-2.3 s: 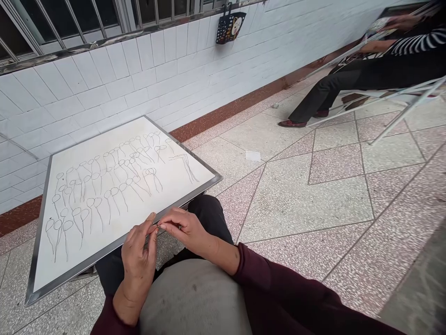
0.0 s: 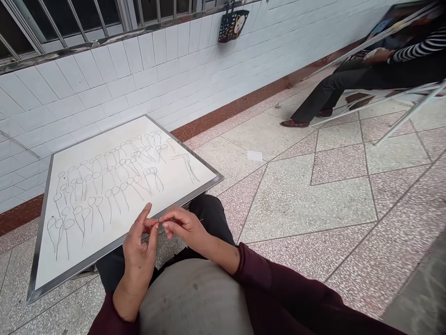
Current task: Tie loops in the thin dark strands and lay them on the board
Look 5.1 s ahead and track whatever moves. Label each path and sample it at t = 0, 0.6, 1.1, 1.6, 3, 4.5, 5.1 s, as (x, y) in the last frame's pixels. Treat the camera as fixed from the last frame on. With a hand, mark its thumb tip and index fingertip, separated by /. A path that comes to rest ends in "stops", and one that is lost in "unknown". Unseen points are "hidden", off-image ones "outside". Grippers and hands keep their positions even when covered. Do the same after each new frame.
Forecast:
thin dark strand: (157, 222) (158, 221) (159, 218) (156, 219) (150, 209) (152, 218) (153, 214)
left hand: (157, 224)/(148, 205) (152, 220)/(147, 203) (153, 217)/(146, 198) (150, 217)/(145, 200) (124, 209)/(119, 194) (149, 212)/(139, 200) (149, 207)/(141, 196)
right hand: (163, 224)/(162, 224) (162, 226)/(158, 222) (163, 223)/(159, 219) (160, 225)/(156, 219) (166, 215)/(160, 210) (158, 222)/(153, 222) (158, 217)/(154, 217)

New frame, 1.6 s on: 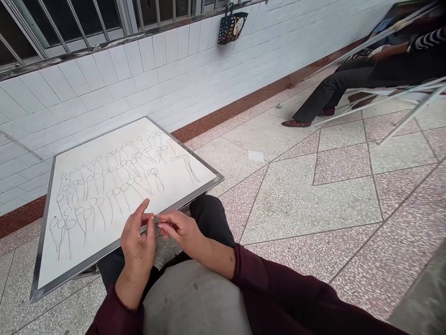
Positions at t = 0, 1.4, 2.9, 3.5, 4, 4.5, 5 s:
thin dark strand: (156, 219) (150, 209) (152, 218) (154, 215) stops
left hand: (151, 217)/(145, 201) (124, 209)/(120, 195) (149, 213)/(139, 201) (150, 207)/(141, 197) (149, 203)/(140, 192) (154, 204)/(146, 192) (152, 206)/(146, 197)
right hand: (160, 225)/(156, 220) (166, 215)/(161, 210) (158, 222)/(153, 222) (159, 217)/(154, 217) (161, 215)/(156, 214) (161, 213)/(158, 213) (161, 221)/(154, 217)

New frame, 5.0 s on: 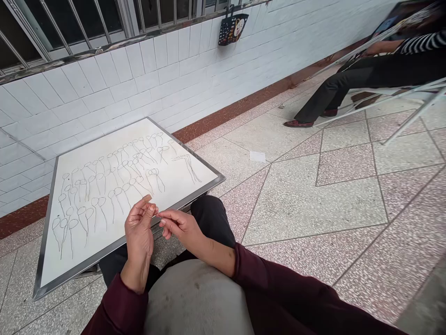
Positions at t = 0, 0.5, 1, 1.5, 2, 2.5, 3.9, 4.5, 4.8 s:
thin dark strand: (156, 210) (156, 198) (153, 207) (156, 207) (158, 199) (159, 195) (161, 204) stops
left hand: (153, 205)/(147, 196) (151, 204)/(146, 200) (148, 203)/(146, 197) (153, 203)/(151, 197) (156, 194)/(154, 190) (156, 189)/(156, 185) (159, 196)/(159, 192) (154, 196)/(154, 194) (153, 197)/(153, 194)
right hand: (162, 220)/(156, 216) (162, 221)/(158, 219) (164, 219)/(159, 223) (160, 213)/(159, 218) (161, 205)/(160, 208) (163, 200)/(161, 204) (165, 210)/(163, 216) (165, 217)/(162, 216) (167, 211)/(164, 210)

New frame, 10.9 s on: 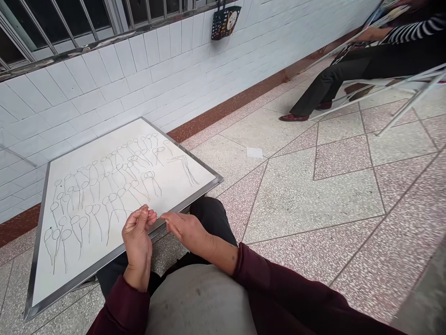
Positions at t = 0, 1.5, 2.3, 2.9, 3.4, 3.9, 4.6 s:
thin dark strand: (152, 214) (137, 215) (145, 211) (165, 202) (184, 164) (187, 166) hidden
left hand: (146, 209)/(147, 211) (149, 212)/(149, 213) (134, 210)/(134, 211) (162, 205)/(161, 198) (147, 213)/(147, 210) (142, 219)/(141, 217) (142, 222)/(143, 219)
right hand: (168, 222)/(161, 219) (163, 219)/(160, 222) (169, 219)/(170, 223) (168, 204)/(168, 206) (186, 170)/(188, 171) (193, 172)/(194, 174) (161, 184)/(161, 185)

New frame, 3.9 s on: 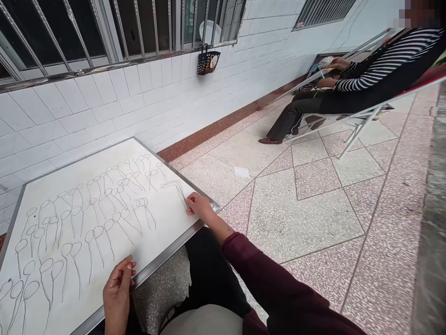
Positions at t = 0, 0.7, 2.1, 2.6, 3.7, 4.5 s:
thin dark strand: (147, 211) (147, 210) (145, 286) (143, 294) (143, 294) (143, 299)
left hand: (131, 264)/(130, 258) (131, 268)/(131, 261) (149, 280)/(137, 255) (146, 287)/(141, 265) (144, 295)/(133, 265) (140, 293)/(132, 262)
right hand: (188, 200)/(188, 201) (153, 213)/(153, 213) (150, 269)/(148, 266) (148, 277)/(146, 273) (150, 275)/(146, 269) (149, 280)/(144, 279)

